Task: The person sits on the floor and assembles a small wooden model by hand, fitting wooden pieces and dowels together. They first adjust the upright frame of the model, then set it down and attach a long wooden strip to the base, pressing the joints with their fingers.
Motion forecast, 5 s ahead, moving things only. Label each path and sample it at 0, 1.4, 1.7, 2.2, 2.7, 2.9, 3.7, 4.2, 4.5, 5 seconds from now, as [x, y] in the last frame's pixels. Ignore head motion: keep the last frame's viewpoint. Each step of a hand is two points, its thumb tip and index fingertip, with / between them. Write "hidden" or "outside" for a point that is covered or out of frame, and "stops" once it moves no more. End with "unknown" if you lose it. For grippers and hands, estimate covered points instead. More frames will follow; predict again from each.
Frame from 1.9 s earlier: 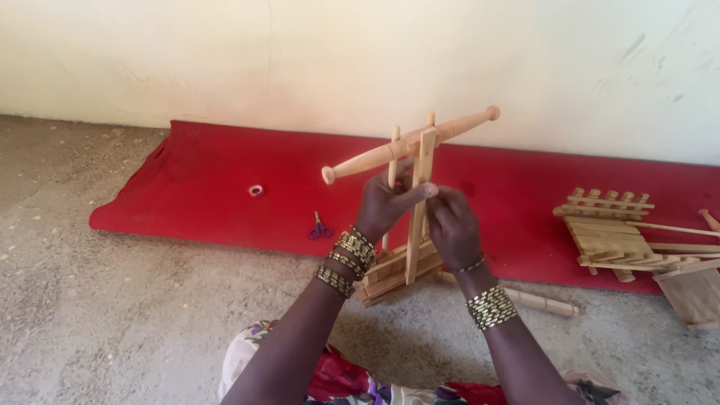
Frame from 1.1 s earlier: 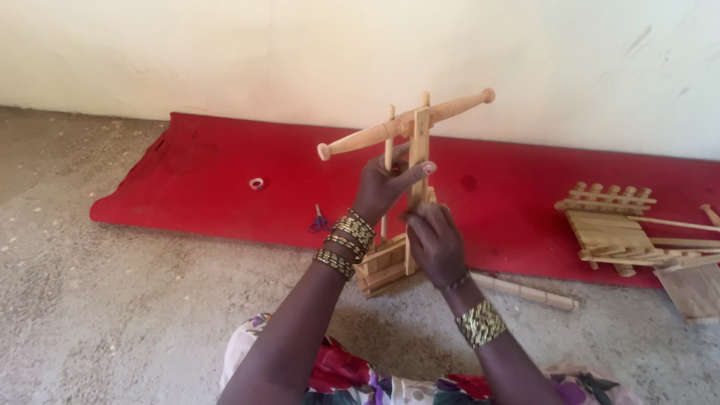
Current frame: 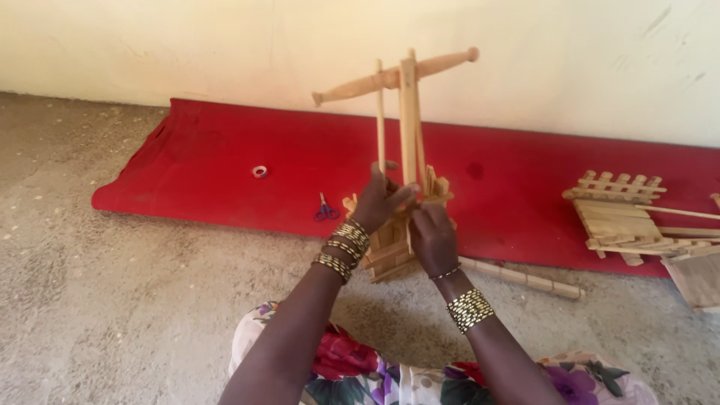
wooden cart model with yoke crossbar: [409, 180] [409, 180] [412, 180] [413, 178] [416, 179] [414, 179] [419, 174] [420, 173] [416, 176] [426, 180]
left hand: [410, 187]/[394, 170] [414, 190]/[395, 170] [417, 191]/[397, 169] [419, 191]/[398, 171] [420, 189]/[400, 170] [418, 189]/[399, 170] [424, 189]/[403, 168] [422, 190]/[401, 172] [420, 187]/[400, 168] [404, 172]/[411, 175]
right hand: [412, 220]/[414, 216] [400, 225]/[400, 220] [342, 255]/[343, 252] [454, 227]/[451, 223] [462, 226]/[457, 222] [448, 236]/[445, 235] [396, 249]/[400, 246] [396, 261]/[398, 259] [425, 241]/[424, 240] [425, 228]/[424, 226]

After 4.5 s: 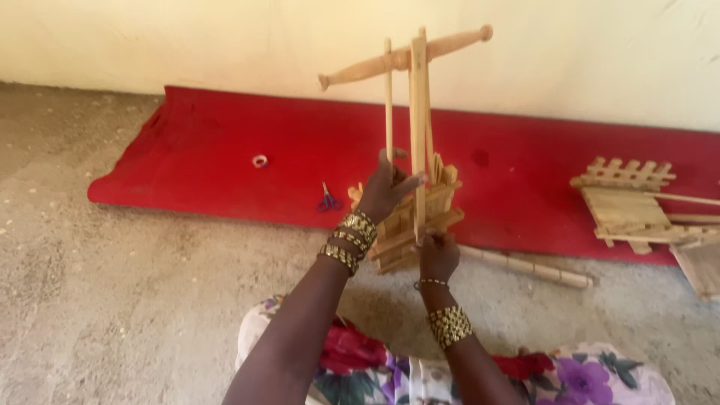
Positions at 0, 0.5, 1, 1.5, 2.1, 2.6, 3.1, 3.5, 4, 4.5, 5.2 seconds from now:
wooden cart model with yoke crossbar: [419, 165] [430, 169] [435, 183] [441, 188] [438, 196] [432, 196] [438, 197] [446, 203] [435, 205] [445, 207] [439, 201]
small piece of sandpaper: hidden hidden [450, 149] [469, 98] hidden hidden [504, 144] [483, 110] [413, 132] [474, 91] [526, 106]
left hand: [424, 177]/[402, 157] [407, 161]/[414, 164] [415, 171]/[422, 173] [426, 186]/[429, 180] [461, 116]/[452, 102] [453, 114]/[445, 108] [423, 122]/[440, 111] [440, 145]/[455, 136] [376, 109]/[420, 96] [472, 130]/[451, 100] [465, 141]/[461, 115]
right hand: [427, 230]/[426, 230] [427, 218]/[427, 215] [447, 154]/[448, 151] [470, 105]/[473, 99] [476, 120]/[478, 118] [441, 187]/[443, 181] [508, 144]/[508, 143] [474, 120]/[476, 116] [427, 137]/[429, 130] [488, 98]/[485, 96] [536, 109]/[535, 108]

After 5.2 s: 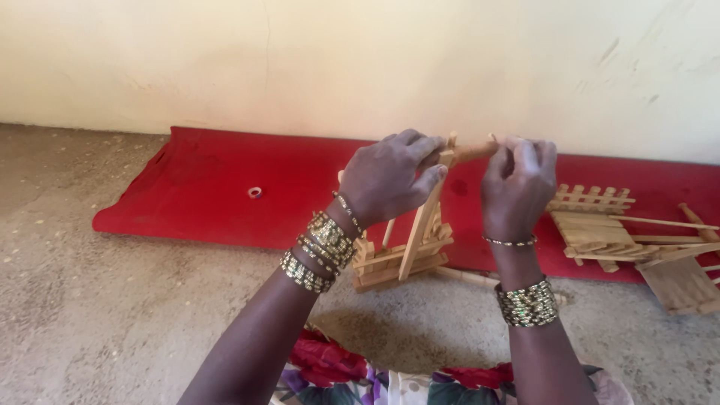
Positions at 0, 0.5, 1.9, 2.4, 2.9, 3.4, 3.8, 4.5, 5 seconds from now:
wooden cart model with yoke crossbar: [420, 225] [413, 222] [412, 217] [416, 215] [410, 215] [409, 213] [419, 211] [411, 213] [412, 206]
small piece of sandpaper: [494, 139] hidden [443, 138] [426, 133] [408, 129] hidden hidden hidden [413, 170]
left hand: [440, 170]/[436, 147] [423, 165]/[426, 142] [414, 154]/[422, 127] [423, 151]/[431, 125] [395, 149]/[393, 132] [348, 136]/[370, 138] [337, 141]/[354, 135] [360, 144]/[358, 138] [423, 130]/[403, 106]
right hand: [503, 142]/[502, 141] [487, 139]/[480, 134] [443, 147]/[444, 141] [460, 134]/[460, 130] [419, 139]/[418, 133] [404, 135]/[401, 134] [363, 148]/[362, 149] [391, 141]/[389, 133] [421, 178]/[412, 168]

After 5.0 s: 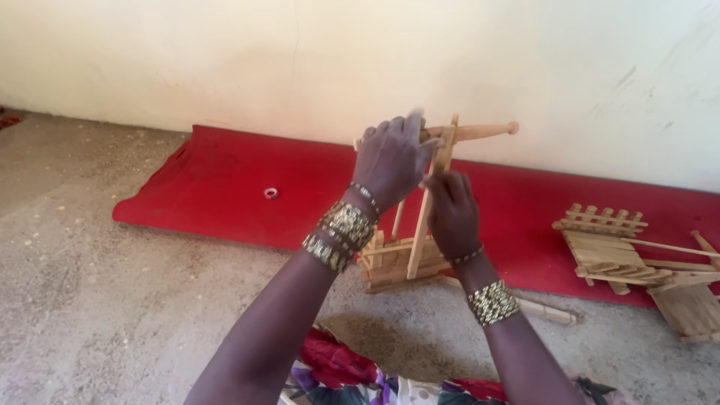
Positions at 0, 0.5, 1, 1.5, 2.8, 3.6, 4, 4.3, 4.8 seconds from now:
wooden cart model with yoke crossbar: [424, 216] [419, 217] [419, 215] [418, 216] [413, 218] [417, 216] [413, 217] [411, 218] [402, 221]
small piece of sandpaper: [426, 181] [414, 191] [409, 261] hidden [427, 149] [404, 274] [416, 184] [421, 168] hidden
left hand: [439, 142]/[420, 118] [429, 148]/[420, 130] [430, 141]/[420, 125] [430, 146]/[420, 129] [416, 145]/[410, 130] [427, 139]/[412, 132] [417, 150]/[412, 126] [418, 162]/[409, 128] [402, 200]/[368, 169]
right hand: [435, 189]/[426, 178] [434, 206]/[422, 194] [417, 270]/[408, 261] [425, 229]/[429, 224] [424, 155]/[431, 148] [409, 264]/[413, 264] [421, 177]/[426, 173] [425, 169]/[425, 159] [420, 168]/[420, 160]

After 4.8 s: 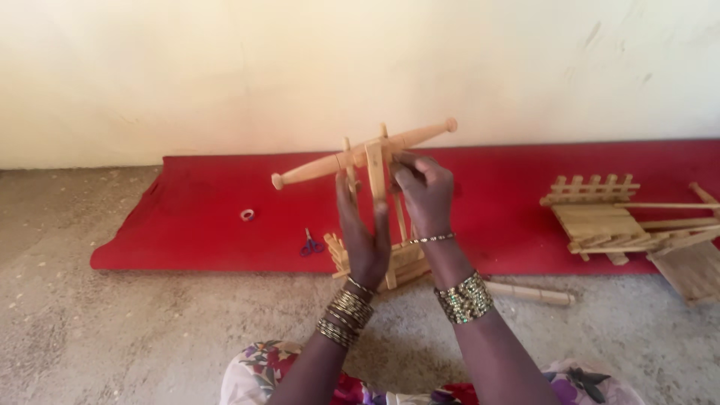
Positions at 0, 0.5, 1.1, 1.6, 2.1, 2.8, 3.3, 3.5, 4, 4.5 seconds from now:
wooden cart model with yoke crossbar: [386, 222] [375, 226] [368, 231] [378, 224] [392, 221] [391, 215] [399, 215] [405, 214] [408, 213] [426, 209]
left hand: [380, 202]/[341, 175] [352, 229]/[355, 220] [344, 217]/[339, 195] [355, 232]/[359, 217] [368, 227]/[375, 215] [367, 218]/[374, 209] [376, 216]/[382, 211] [381, 217]/[387, 212] [387, 223]/[389, 208] [390, 242]/[391, 232]
right hand: [396, 164]/[396, 156] [399, 228]/[400, 221] [379, 215]/[375, 206] [379, 263]/[380, 256] [385, 197]/[385, 190] [399, 290]/[392, 279] [407, 255]/[408, 254] [441, 241]/[443, 231] [397, 210]/[394, 201] [381, 216]/[383, 207]

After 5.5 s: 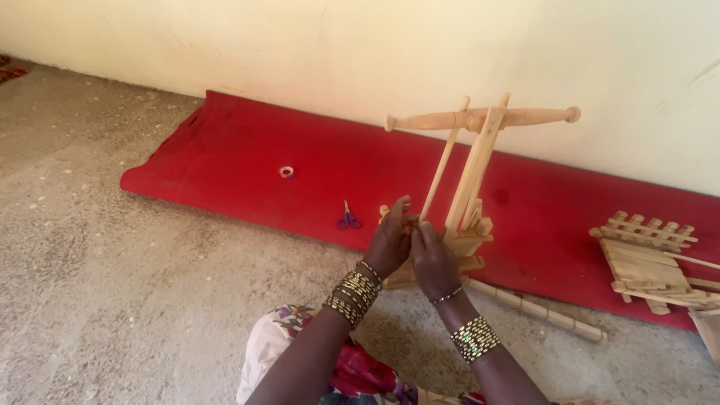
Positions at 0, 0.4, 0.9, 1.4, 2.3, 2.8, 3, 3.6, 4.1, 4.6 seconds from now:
wooden cart model with yoke crossbar: [458, 207] [453, 220] [457, 232] [457, 231] [461, 223] [460, 228] [455, 227] [451, 227] [448, 227] [446, 232]
small piece of sandpaper: hidden [430, 160] [483, 156] hidden hidden [548, 145] [538, 148] [512, 155] [489, 161] hidden
left hand: [412, 230]/[406, 197] [429, 189]/[431, 180] [446, 169]/[455, 145] [402, 151]/[431, 146] [430, 157]/[439, 150] [492, 164]/[484, 141] [480, 163]/[473, 145] [474, 163]/[470, 145] [467, 169]/[464, 148] [472, 206]/[445, 196]
right hand: [416, 235]/[417, 224] [442, 167]/[447, 173] [490, 164]/[495, 155] [439, 169]/[442, 155] [520, 145]/[518, 137] [556, 154]/[548, 147] [540, 158]/[530, 145] [542, 155]/[538, 146] [488, 176]/[492, 166] [479, 196]/[486, 193]

